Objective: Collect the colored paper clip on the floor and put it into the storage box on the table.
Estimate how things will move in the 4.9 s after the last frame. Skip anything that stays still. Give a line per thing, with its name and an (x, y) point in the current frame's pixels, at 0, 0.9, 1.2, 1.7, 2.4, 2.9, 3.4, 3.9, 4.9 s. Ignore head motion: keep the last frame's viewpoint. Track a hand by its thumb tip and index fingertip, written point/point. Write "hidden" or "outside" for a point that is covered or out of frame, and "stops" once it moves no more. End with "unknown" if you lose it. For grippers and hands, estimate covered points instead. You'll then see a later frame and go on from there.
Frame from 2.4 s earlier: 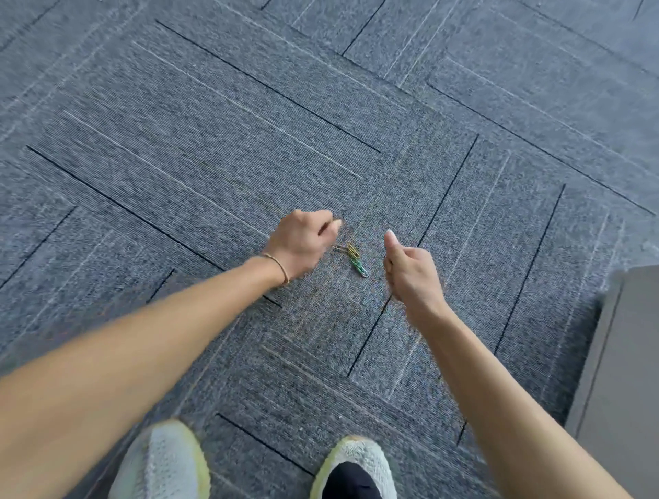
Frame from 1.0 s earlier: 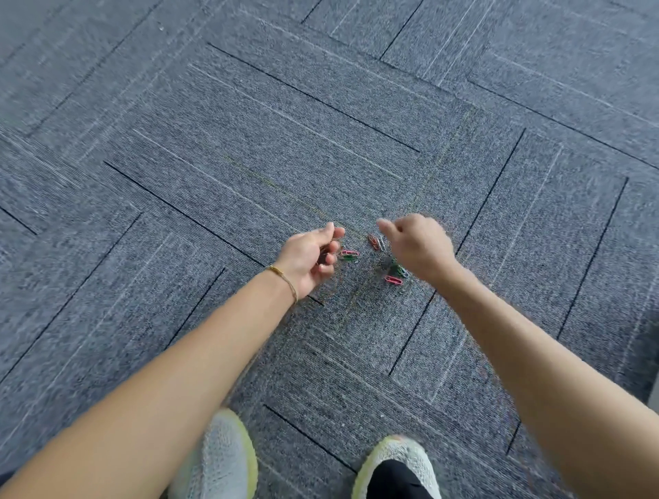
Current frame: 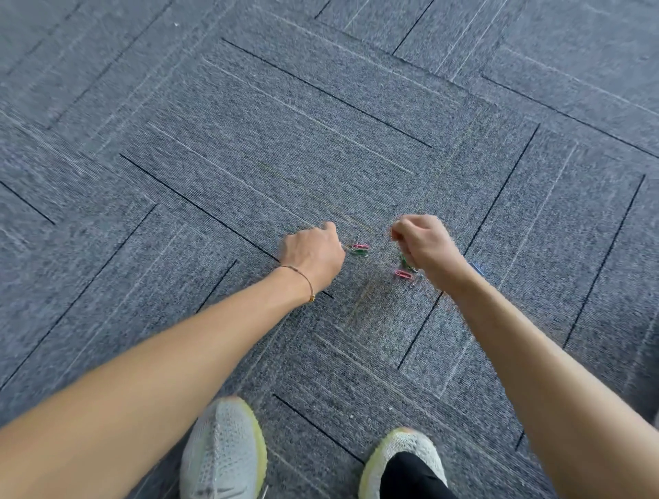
bunch of colored paper clips: hidden (314, 250) (314, 251) hidden hidden (350, 253) hidden hidden (370, 266)
bunch of colored paper clips: hidden hidden hidden hidden (460, 251) (473, 259) (486, 267) (500, 275) hidden
left hand: (334, 233)/(325, 233) (323, 230)/(318, 237) (324, 222)/(327, 235) (348, 225)/(332, 239) (356, 233)/(361, 244) (366, 221)/(366, 240) (393, 244)/(379, 264) (422, 263)/(409, 256) (381, 241)/(380, 252)
right hand: (396, 226)/(395, 244) (364, 235)/(365, 236) (355, 255)/(363, 234) (384, 227)/(385, 234) (441, 220)/(443, 232) (400, 252)/(418, 255) (431, 247)/(434, 262) (481, 235)/(480, 254) (417, 270)/(421, 284)

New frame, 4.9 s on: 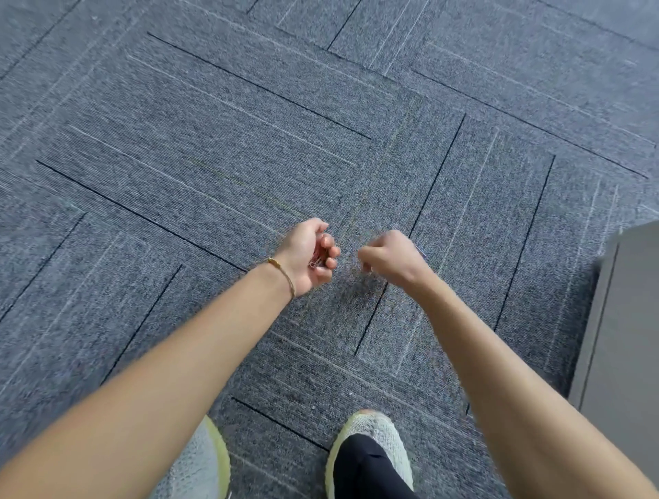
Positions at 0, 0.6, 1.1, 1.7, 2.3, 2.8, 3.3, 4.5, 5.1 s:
blue binder clip: hidden (420, 254) (420, 210) hidden hidden hidden hidden hidden hidden
left hand: (328, 232)/(326, 242) (437, 256)/(403, 246) (414, 183)/(409, 212) unknown
right hand: (365, 257)/(368, 270) (480, 222)/(493, 258) (429, 201)/(441, 224) unknown

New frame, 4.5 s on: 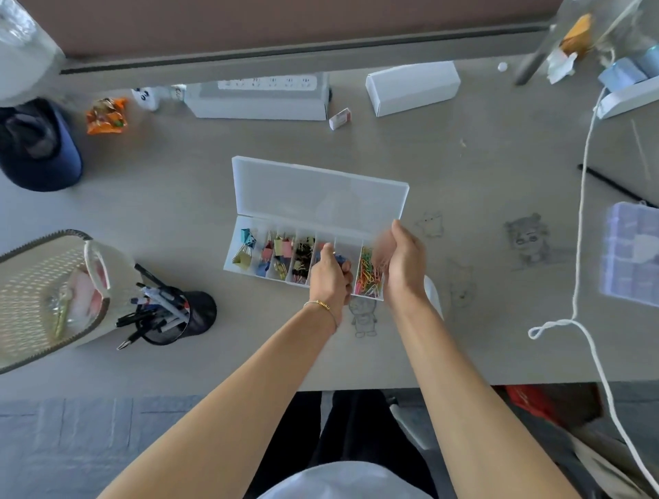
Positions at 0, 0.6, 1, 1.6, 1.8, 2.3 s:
blue binder clip: (340, 260) (340, 256) (355, 250) (338, 252) (332, 252) (317, 254)
left hand: (331, 248)/(344, 270) (332, 245)/(345, 266) (343, 242)/(364, 257) (368, 244)/(387, 256) (364, 244)/(376, 260) (309, 261)/(326, 245)
right hand: (391, 226)/(387, 250) (390, 230)/(367, 251) (403, 238)/(379, 245) (403, 241)/(384, 246) (395, 241)/(378, 246) (363, 242)/(347, 245)

